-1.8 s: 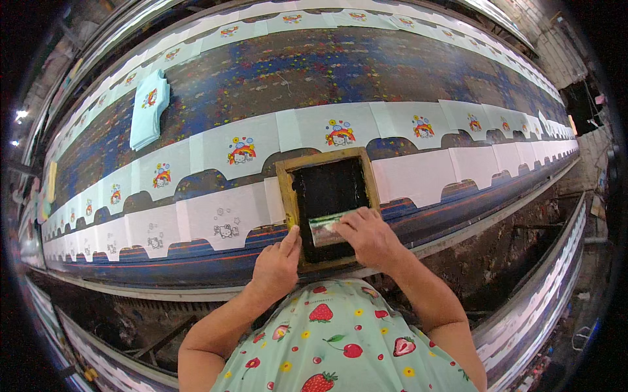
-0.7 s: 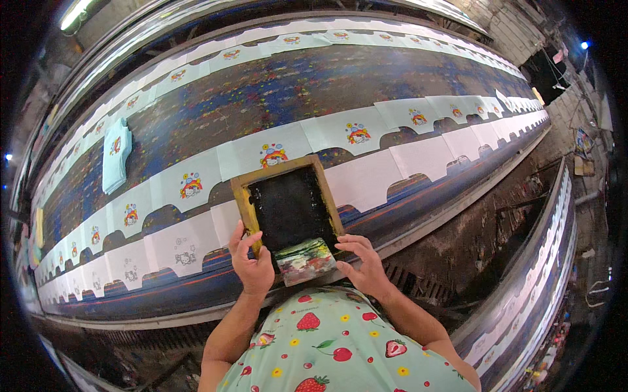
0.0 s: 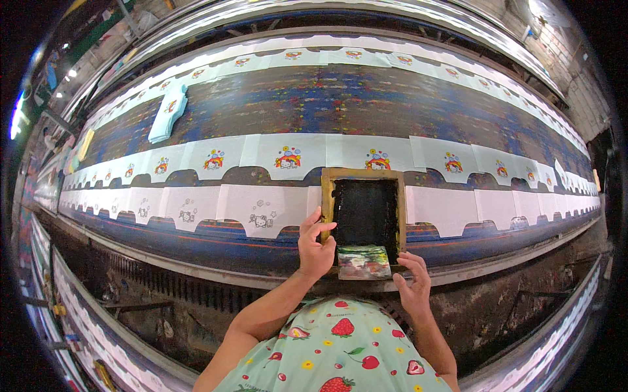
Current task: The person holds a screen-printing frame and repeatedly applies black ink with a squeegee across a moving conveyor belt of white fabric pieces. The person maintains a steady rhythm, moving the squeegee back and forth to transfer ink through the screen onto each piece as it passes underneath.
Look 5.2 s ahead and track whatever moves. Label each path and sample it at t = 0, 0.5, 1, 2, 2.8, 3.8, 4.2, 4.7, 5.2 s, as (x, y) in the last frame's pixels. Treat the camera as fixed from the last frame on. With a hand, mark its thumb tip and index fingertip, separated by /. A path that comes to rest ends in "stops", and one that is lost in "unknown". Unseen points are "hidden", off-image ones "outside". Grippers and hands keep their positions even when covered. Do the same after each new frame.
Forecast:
wooden screen-printing frame: (364, 218) (365, 219) (364, 221) (363, 221) (379, 218) (445, 218) stops
squeegee: (364, 263) (362, 263) (365, 226) (363, 259) (380, 263) (450, 256) (452, 250) (451, 209) (447, 205)
left hand: (329, 238)/(333, 226) (332, 237)/(331, 221) (320, 249)/(325, 232) (322, 240)/(327, 228) (341, 240)/(347, 225) (417, 237)/(422, 226) (416, 237)/(419, 225) (416, 240)/(419, 224) (412, 236)/(414, 222)
right hand: (393, 277)/(399, 260) (372, 281)/(365, 264) (386, 229)/(371, 222) (375, 275)/(364, 260) (407, 276)/(413, 259) (456, 275)/(458, 260) (462, 261)/(456, 250) (465, 213)/(456, 205) (461, 212)/(450, 204)

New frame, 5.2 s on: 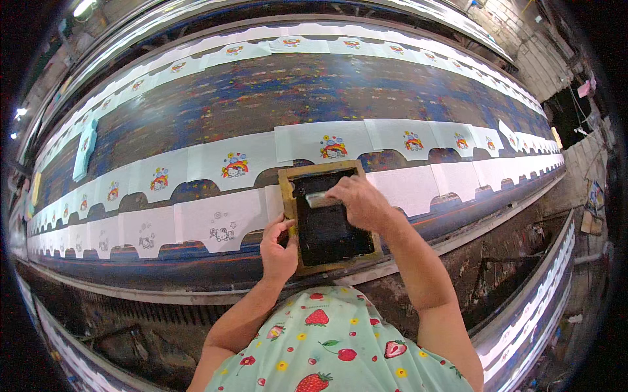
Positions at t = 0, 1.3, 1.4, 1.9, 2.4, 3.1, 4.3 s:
wooden screen-printing frame: (329, 217) (395, 197) (404, 198) (410, 197) (410, 197) (407, 200) (384, 198)
squeegee: (328, 198) (404, 241) (412, 237) (420, 234) (425, 219) (416, 206) (386, 237)
left hand: (293, 237)/(291, 223) (365, 228)/(371, 216) (374, 226)/(381, 214) (385, 223)/(389, 211) (385, 220)/(384, 206) (379, 219)/(377, 198) (358, 218)/(354, 195)
right hand: (348, 203)/(331, 197) (424, 246)/(428, 229) (432, 243)/(435, 226) (427, 250)/(424, 235) (439, 220)/(429, 213) (432, 212)/(420, 204) (480, 250)/(485, 241)

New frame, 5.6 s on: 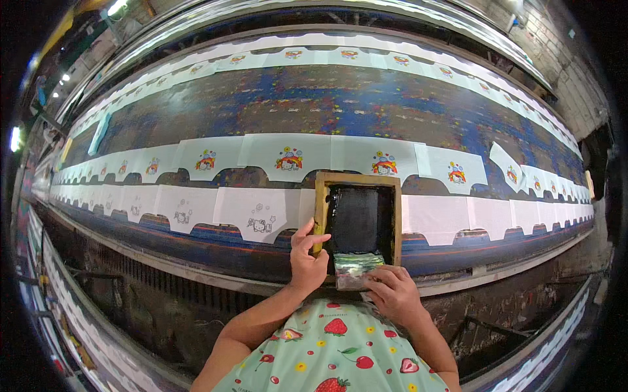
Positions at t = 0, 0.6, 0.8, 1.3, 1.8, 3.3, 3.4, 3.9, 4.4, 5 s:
wooden screen-printing frame: (357, 225) (358, 225) (356, 225) (357, 226) (355, 224) (438, 224) (433, 225) stops
squeegee: (359, 271) (358, 264) (361, 254) (357, 190) (354, 240) (439, 262) (441, 262) (438, 259) (437, 195) (437, 250)
left hand: (322, 251)/(327, 237) (324, 250)/(328, 238) (324, 250)/(323, 231) (322, 249)/(321, 233) (317, 247)/(320, 231) (405, 244)/(411, 232) (404, 244)/(409, 232) (403, 246)/(407, 234) (400, 240)/(399, 219) (398, 241)/(397, 219)
right hand: (374, 291)/(367, 281) (374, 278)/(359, 262) (378, 261)/(366, 248) (375, 197)/(361, 184) (368, 252)/(353, 239) (458, 272)/(463, 257) (452, 278)/(457, 263) (448, 271)/(439, 258) (452, 202)/(441, 193) (449, 263)/(439, 249)

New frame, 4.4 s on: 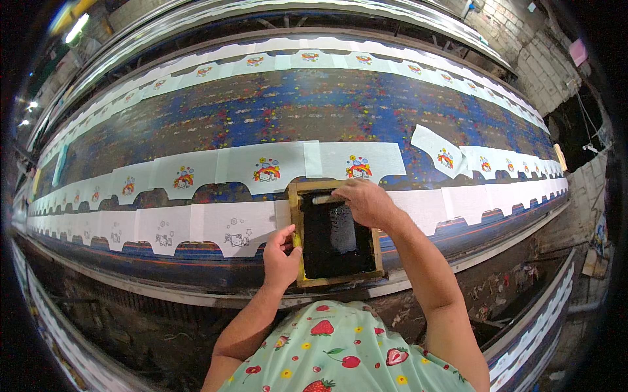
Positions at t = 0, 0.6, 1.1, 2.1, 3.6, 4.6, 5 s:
wooden screen-printing frame: (335, 231) (332, 231) (332, 230) (418, 219) (413, 222) (426, 216) (465, 213)
squeegee: (332, 198) (335, 259) (339, 273) (424, 256) (417, 207) (431, 255) (468, 247)
left hand: (297, 249)/(293, 227) (296, 250)/(292, 227) (299, 256)/(298, 236) (387, 244)/(392, 231) (385, 238)/(385, 220) (396, 242)/(401, 227) (443, 232)/(448, 222)
right hand: (352, 204)/(337, 195) (353, 271)/(337, 258) (364, 279)/(366, 262) (441, 264)/(445, 251) (433, 212)/(420, 206) (453, 253)/(456, 239) (483, 247)/(485, 234)

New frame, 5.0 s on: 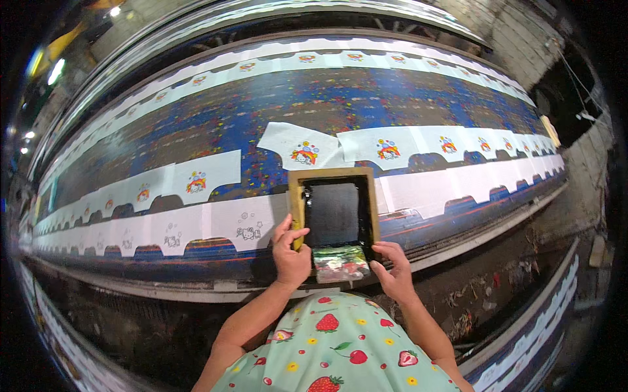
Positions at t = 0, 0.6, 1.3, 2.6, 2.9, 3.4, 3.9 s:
wooden screen-printing frame: (334, 220) (345, 217) (346, 215) (344, 217) (343, 217) (353, 211) (418, 201)
squeegee: (341, 265) (355, 258) (354, 254) (352, 253) (356, 243) (368, 244) (430, 230)
left hand: (302, 244)/(305, 232) (314, 243)/(314, 230) (319, 243)/(318, 229) (310, 249)/(312, 237) (316, 244)/(308, 224) (322, 242)/(325, 225) (392, 227)/(397, 214)
right hand: (371, 265)/(374, 247) (386, 262)/(386, 242) (371, 264)/(356, 252) (370, 261)/(356, 250) (375, 249)/(375, 234) (386, 249)/(391, 235) (446, 235)/(448, 222)

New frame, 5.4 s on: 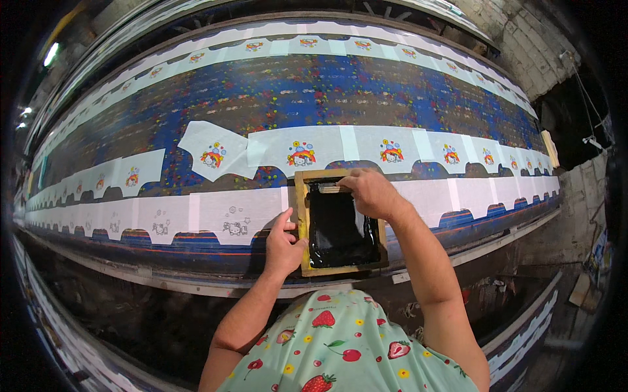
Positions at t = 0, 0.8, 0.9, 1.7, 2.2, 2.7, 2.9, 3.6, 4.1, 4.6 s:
wooden screen-printing frame: (341, 221) (338, 219) (338, 218) (410, 210) (423, 209) (421, 207) (421, 208) (419, 213) (417, 209) (424, 208)
squeegee: (338, 188) (345, 254) (348, 249) (419, 243) (432, 242) (433, 239) (432, 211) (424, 213) (428, 243) (434, 237)
left hand: (305, 242)/(290, 210) (307, 242)/(299, 214) (307, 243)/(301, 217) (378, 236)/(386, 221) (391, 232)/(397, 219) (395, 229)/(396, 216) (392, 226)/(392, 210) (389, 229)/(383, 203) (388, 225)/(385, 204) (392, 232)/(398, 216)
right hand: (359, 195)/(343, 185) (365, 263)/(357, 249) (368, 258)/(369, 243) (436, 249)/(440, 237) (446, 248)/(447, 237) (446, 239)/(437, 234) (445, 210)/(435, 207) (438, 220)/(430, 211) (440, 250)/(432, 242) (447, 242)/(452, 230)

